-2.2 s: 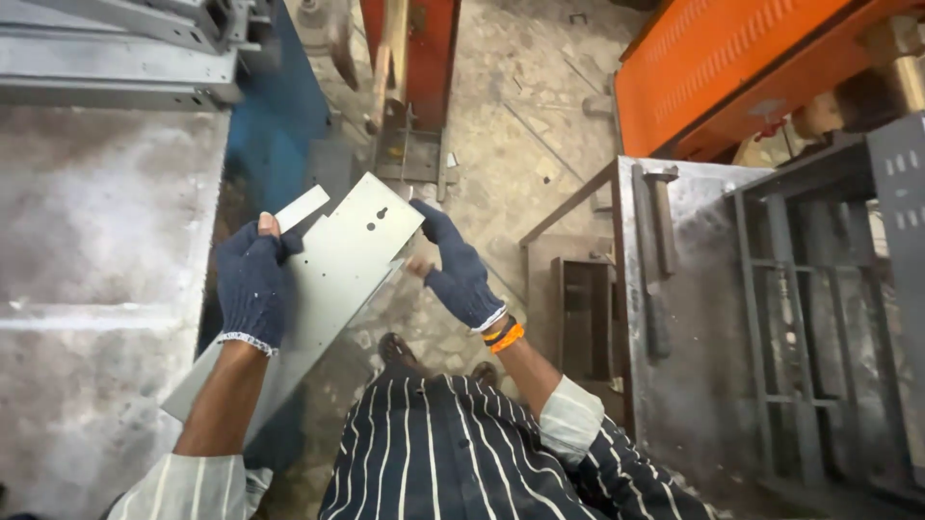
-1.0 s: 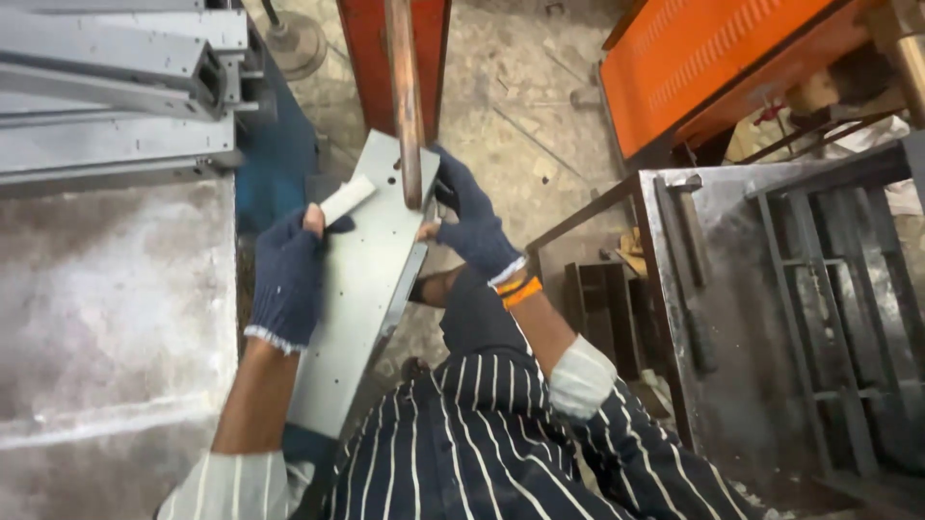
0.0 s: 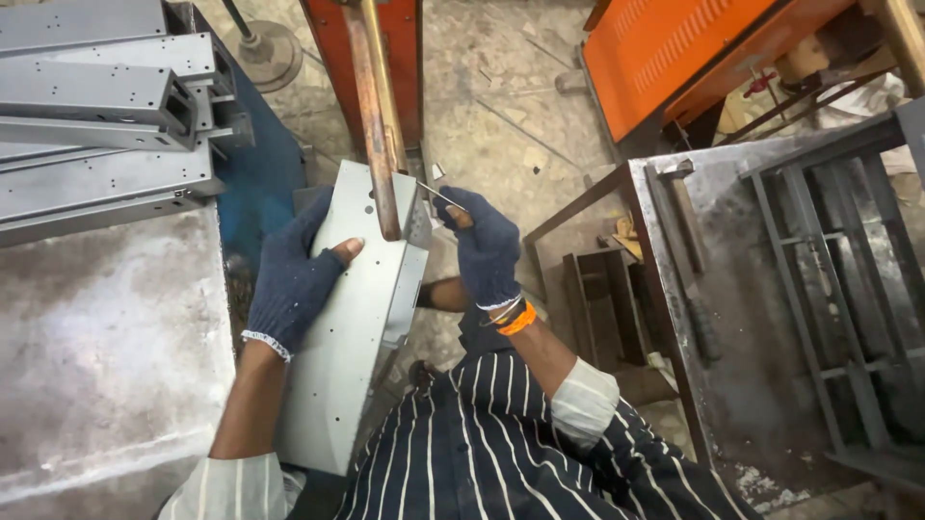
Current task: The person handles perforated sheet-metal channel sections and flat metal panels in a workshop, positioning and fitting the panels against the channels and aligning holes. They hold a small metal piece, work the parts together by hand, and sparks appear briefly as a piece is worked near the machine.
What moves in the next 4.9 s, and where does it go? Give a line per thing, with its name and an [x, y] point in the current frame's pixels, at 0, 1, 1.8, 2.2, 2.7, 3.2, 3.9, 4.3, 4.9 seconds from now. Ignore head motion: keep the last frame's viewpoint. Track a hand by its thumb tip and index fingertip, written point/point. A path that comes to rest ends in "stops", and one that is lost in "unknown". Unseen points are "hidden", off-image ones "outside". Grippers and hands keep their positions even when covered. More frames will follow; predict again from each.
grey sheet-metal frame with crossbars: [354, 311] [349, 314] [350, 327] [346, 331] [350, 332] [351, 333] [355, 326] [347, 319] [349, 327]
small flat metal strip: [438, 196] hidden hidden [428, 182] hidden hidden hidden [415, 191] [446, 186]
left hand: [358, 242]/[337, 192] [353, 238]/[330, 193] [350, 250]/[337, 206] stops
right hand: [449, 207]/[445, 195] [380, 243]/[402, 170] [383, 247]/[408, 184] [384, 252]/[407, 189] [409, 205]/[399, 189] [410, 203]/[402, 184] [412, 203]/[404, 185] [414, 209]/[404, 184] [387, 252]/[409, 189]

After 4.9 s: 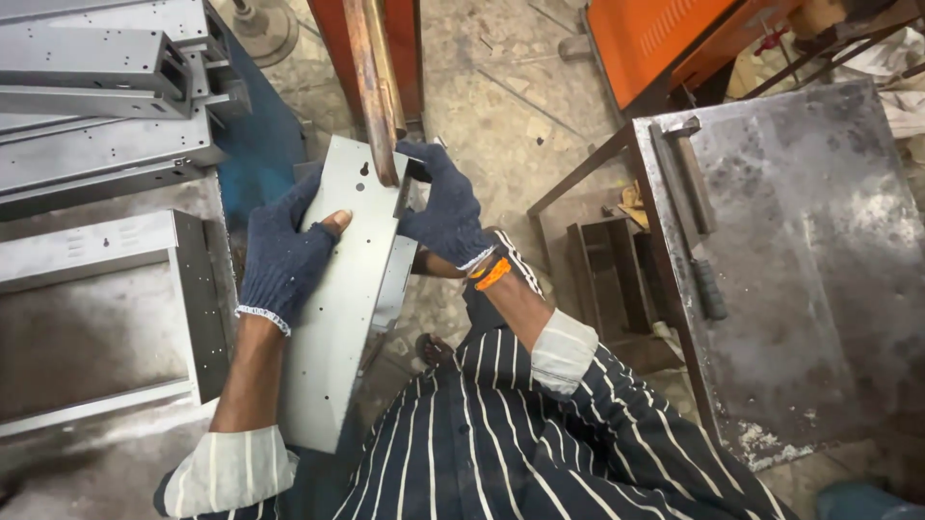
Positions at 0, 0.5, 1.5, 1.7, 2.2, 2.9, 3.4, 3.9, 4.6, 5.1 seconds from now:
grey sheet-metal frame with crossbars: [344, 289] [341, 292] [347, 285] [346, 280] [326, 268] [299, 263] [336, 293] [400, 369] [524, 392] [725, 360]
small flat metal strip: [439, 143] [433, 138] [422, 135] hidden hidden hidden [439, 211] [515, 261] [657, 364] [615, 119]
left hand: [343, 215]/[325, 170] [340, 215]/[325, 172] [339, 209]/[326, 165] [339, 198]/[329, 157] [325, 178]/[304, 155] [319, 173]/[313, 170] [327, 211]/[326, 224] [429, 292]/[416, 276] [665, 381]/[634, 382] [643, 125]/[620, 159]
right hand: [381, 213]/[402, 147] [377, 217]/[400, 146] [390, 209]/[402, 147] [393, 200]/[407, 136] [434, 229]/[419, 163] [436, 244]/[418, 181] [446, 222]/[444, 201] [541, 263]/[540, 252] [624, 444]/[628, 418] [746, 379]/[795, 365]

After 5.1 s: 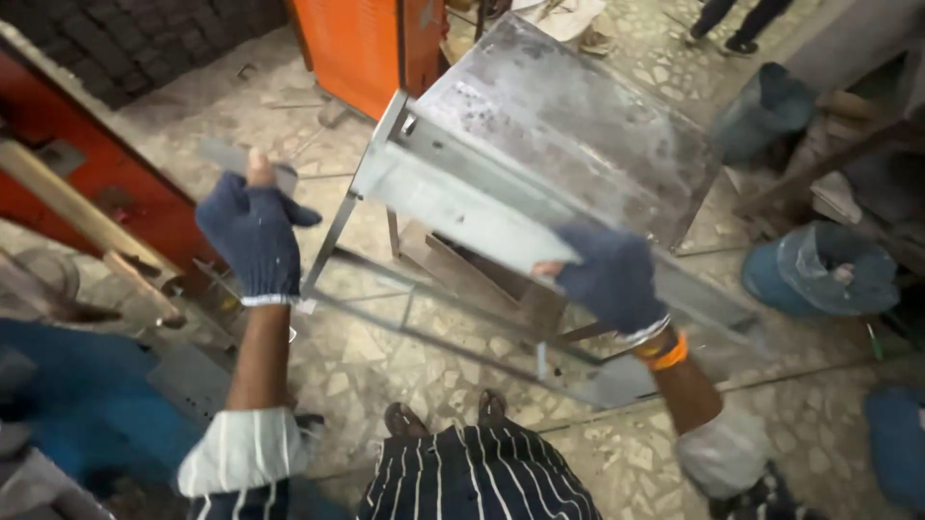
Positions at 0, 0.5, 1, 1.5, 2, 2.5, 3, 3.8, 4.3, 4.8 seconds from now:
grey sheet-metal frame with crossbars: [520, 260] [611, 129] [628, 74] [658, 79] [594, 70] stops
small flat metal strip: [247, 165] [409, 188] [459, 160] [446, 172] [409, 176] [334, 238] [297, 279] hidden hidden hidden
left hand: [269, 154]/[294, 185] [420, 193]/[430, 202] [469, 160]/[476, 179] [456, 174]/[463, 173] [419, 174]/[425, 174] [344, 232]/[350, 228] [310, 276]/[317, 270] [135, 480]/[148, 475] outside [263, 390]/[267, 395]
right hand: [536, 265]/[557, 226] [583, 59]/[602, 22] [605, 38]/[618, 2] [630, 20]/outside outside outside outside [245, 312]/[244, 301] [209, 427]/[210, 422] [287, 374]/[285, 367]

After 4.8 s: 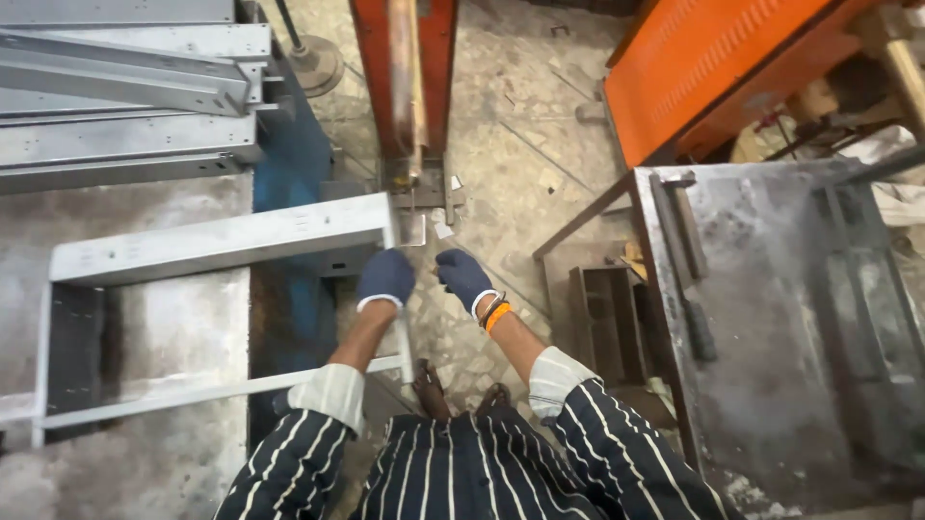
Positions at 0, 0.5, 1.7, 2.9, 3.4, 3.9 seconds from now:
grey sheet-metal frame: [224, 318] [469, 298] [472, 279] [457, 240] stops
small flat metal strip: hidden hidden [442, 275] [400, 210] [366, 168] [370, 159]
left hand: [405, 265]/[402, 270] [598, 261]/[583, 265] [454, 279]/[465, 300] [403, 223]/[415, 245] [379, 167]/[377, 153] [378, 160]/[381, 139]
right hand: [433, 270]/[433, 264] [573, 246]/[556, 242] [485, 233]/[469, 220] [436, 245]/[460, 144] [438, 243]/[458, 144] [434, 235]/[456, 139]

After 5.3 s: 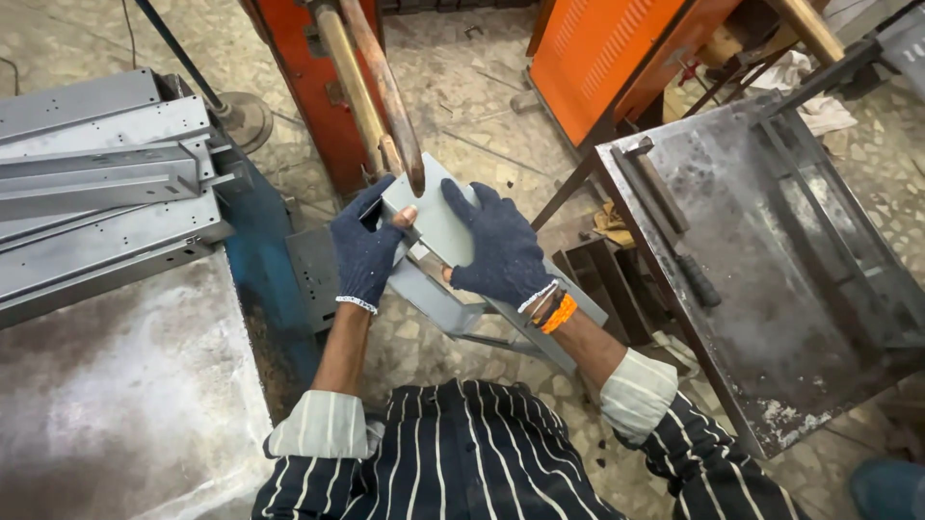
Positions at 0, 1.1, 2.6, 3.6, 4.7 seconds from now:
grey sheet-metal frame: [470, 267] [488, 265] [487, 266] [485, 280] [488, 280]
left hand: [414, 211]/[395, 183] [386, 203]/[378, 184] [386, 212]/[389, 193] [401, 232]/[384, 200] [434, 230]/[391, 201]
right hand: [445, 271]/[449, 180] [453, 273]/[449, 186] [454, 283]/[449, 197] stops

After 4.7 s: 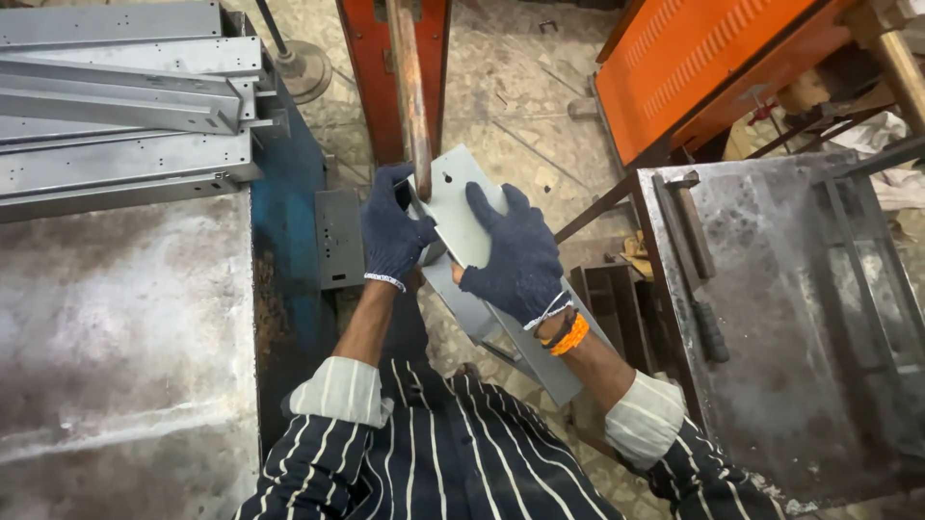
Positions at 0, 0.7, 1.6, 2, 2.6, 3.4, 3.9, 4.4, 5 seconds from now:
grey sheet-metal frame: [491, 274] [493, 267] [494, 271] [507, 245] [532, 221] [501, 266] [490, 272] [505, 297] [518, 310]
left hand: [450, 212]/[414, 173] [446, 209]/[412, 169] [449, 209]/[410, 169] [456, 218]/[410, 176] [469, 220]/[411, 192] [454, 231]/[415, 181] [451, 233]/[424, 180] [436, 258]/[430, 203] [387, 262]/[390, 269]
right hand: [458, 271]/[473, 184] [456, 263]/[471, 179] [457, 261]/[469, 176] [479, 254]/[472, 171] [495, 247]/[470, 175] [474, 268]/[477, 188] [454, 264]/[491, 179] [468, 279]/[506, 194] [518, 320]/[576, 231]

